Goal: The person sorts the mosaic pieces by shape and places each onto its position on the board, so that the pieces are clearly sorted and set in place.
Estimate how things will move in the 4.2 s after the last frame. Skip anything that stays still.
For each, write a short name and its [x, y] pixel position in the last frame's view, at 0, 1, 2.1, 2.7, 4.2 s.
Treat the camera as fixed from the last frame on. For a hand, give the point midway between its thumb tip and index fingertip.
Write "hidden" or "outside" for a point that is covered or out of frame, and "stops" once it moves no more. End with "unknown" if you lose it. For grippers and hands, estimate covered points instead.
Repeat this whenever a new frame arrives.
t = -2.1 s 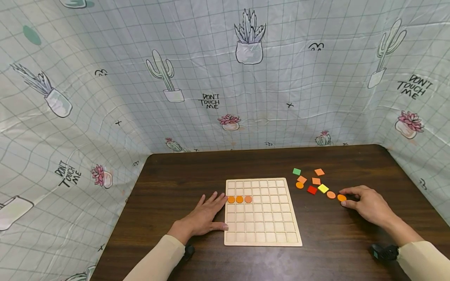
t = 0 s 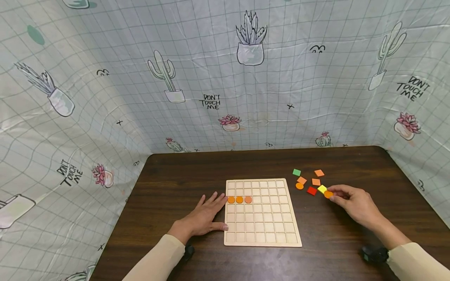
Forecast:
orange round mosaic piece: [328, 194] [294, 189] [266, 191] [259, 197] [256, 199]
right hand: [327, 192] [295, 188] [268, 189] [261, 194] [259, 197]

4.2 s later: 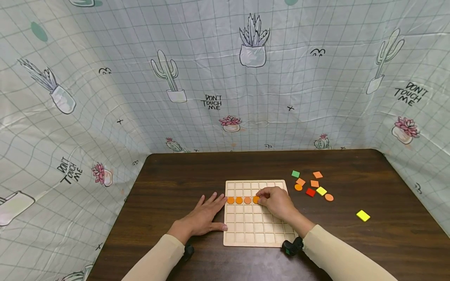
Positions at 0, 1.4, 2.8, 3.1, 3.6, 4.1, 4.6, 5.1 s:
right hand: [258, 197] [260, 195] [296, 188] [310, 188] [323, 191] [325, 195] [325, 198] [328, 196]

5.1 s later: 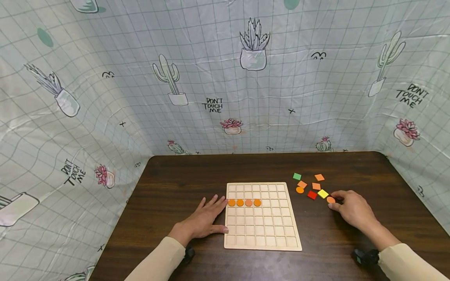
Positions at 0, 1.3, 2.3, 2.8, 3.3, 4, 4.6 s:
light orange round mosaic piece: [331, 200] [331, 196] [315, 195] [300, 191] [281, 194] [268, 201] [267, 202]
right hand: [330, 199] [330, 196] [315, 192] [301, 190] [283, 192] [268, 199] [268, 200]

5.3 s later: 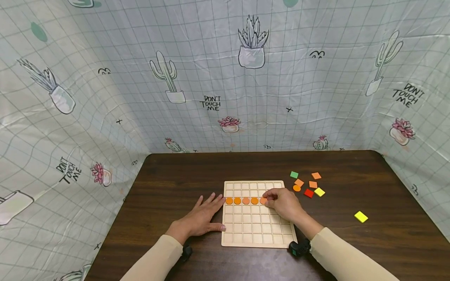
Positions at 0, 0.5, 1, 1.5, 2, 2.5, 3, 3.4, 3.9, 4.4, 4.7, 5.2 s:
right hand: [265, 199] [265, 197] [268, 194] [288, 186] [298, 186] [297, 185] [296, 187] [296, 188] [294, 187] [294, 186] [292, 185] [289, 184]

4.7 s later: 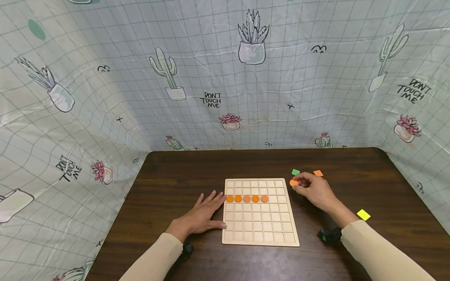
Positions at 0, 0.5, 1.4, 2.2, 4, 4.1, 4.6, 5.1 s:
orange round mosaic piece: [294, 183] [290, 182] [282, 187] [278, 191] [274, 198] stops
right hand: [293, 182] [290, 182] [284, 186] [279, 190] [275, 197] stops

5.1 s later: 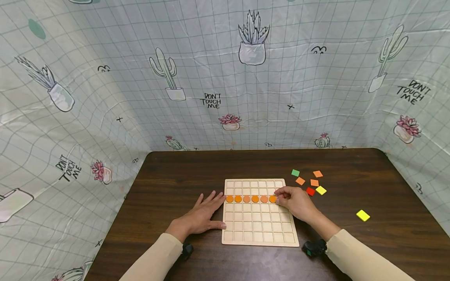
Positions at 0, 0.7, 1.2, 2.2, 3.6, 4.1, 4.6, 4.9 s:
yellow square mosaic piece: [363, 215] [363, 215] [363, 215] [363, 215] [363, 215] [359, 213] [345, 207] [345, 207]
right hand: [276, 197] [276, 197] [277, 196] [304, 197] [361, 214] [354, 211] [341, 205] [345, 206]

